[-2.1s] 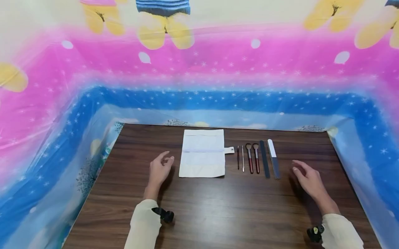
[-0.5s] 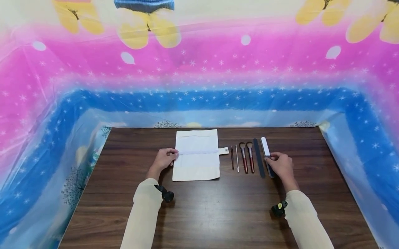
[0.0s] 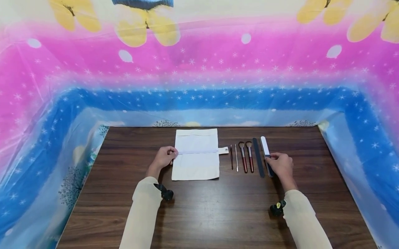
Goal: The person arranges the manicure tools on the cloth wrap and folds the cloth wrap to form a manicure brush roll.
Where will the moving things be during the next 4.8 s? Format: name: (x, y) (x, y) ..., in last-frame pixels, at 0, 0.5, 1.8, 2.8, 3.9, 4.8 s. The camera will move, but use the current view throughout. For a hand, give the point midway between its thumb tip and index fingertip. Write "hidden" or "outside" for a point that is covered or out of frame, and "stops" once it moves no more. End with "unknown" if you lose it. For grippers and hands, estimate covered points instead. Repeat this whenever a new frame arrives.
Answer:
white and gray nail buffer: (267, 156) (269, 153) (255, 141) (240, 137) (213, 136) (200, 135)
right hand: (261, 155) (263, 153) (250, 138) (235, 134) (210, 135) (197, 135)

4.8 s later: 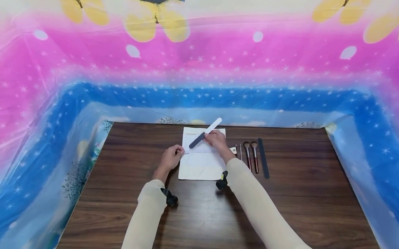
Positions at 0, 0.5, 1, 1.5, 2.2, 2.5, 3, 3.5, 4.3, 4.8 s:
white and gray nail buffer: (205, 133) (203, 133) (200, 135) (197, 137) (193, 140) (193, 142) (191, 141) (192, 141) (190, 145) (189, 150)
right hand: (202, 134) (200, 135) (197, 136) (194, 139) (191, 142) (190, 143) (193, 127) (194, 126) (192, 132) (188, 138)

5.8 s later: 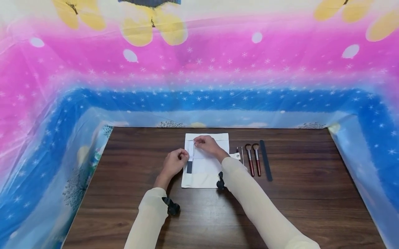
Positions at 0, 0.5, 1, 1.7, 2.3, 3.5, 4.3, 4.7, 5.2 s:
left hand: (185, 154) (194, 154) stops
right hand: (191, 142) (192, 140) (205, 137) (245, 132) (260, 142) (258, 156) (259, 152) (260, 151) (260, 149)

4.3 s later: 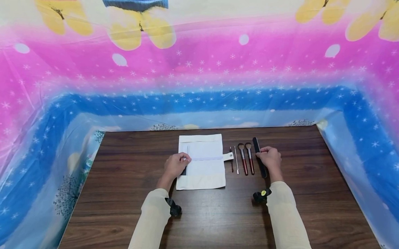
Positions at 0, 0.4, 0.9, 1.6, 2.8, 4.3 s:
black nail file: (259, 157) (259, 156) (259, 155) (253, 149) (236, 142) (202, 140)
right hand: (252, 151) (252, 150) (252, 148) (248, 142) (232, 136) (201, 138)

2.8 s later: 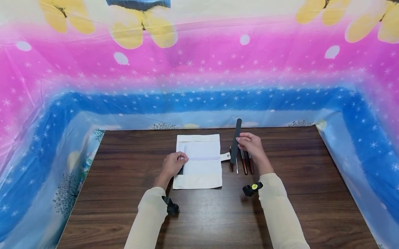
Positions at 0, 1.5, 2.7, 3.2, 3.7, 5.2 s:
black nail file: (236, 141) (203, 139) (195, 146) (192, 151) (192, 153) (191, 155)
right hand: (232, 136) (201, 137) (193, 145) (191, 149) (191, 150) (191, 142)

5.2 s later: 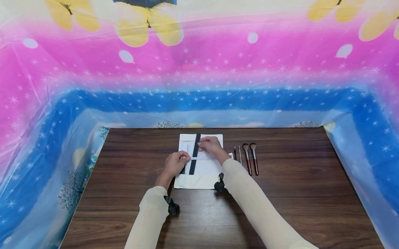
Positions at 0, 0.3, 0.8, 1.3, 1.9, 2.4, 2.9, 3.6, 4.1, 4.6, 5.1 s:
right hand: (195, 141) (194, 144) (193, 151) (194, 151) (197, 144) (198, 143) (216, 138) (249, 141) (250, 149) stops

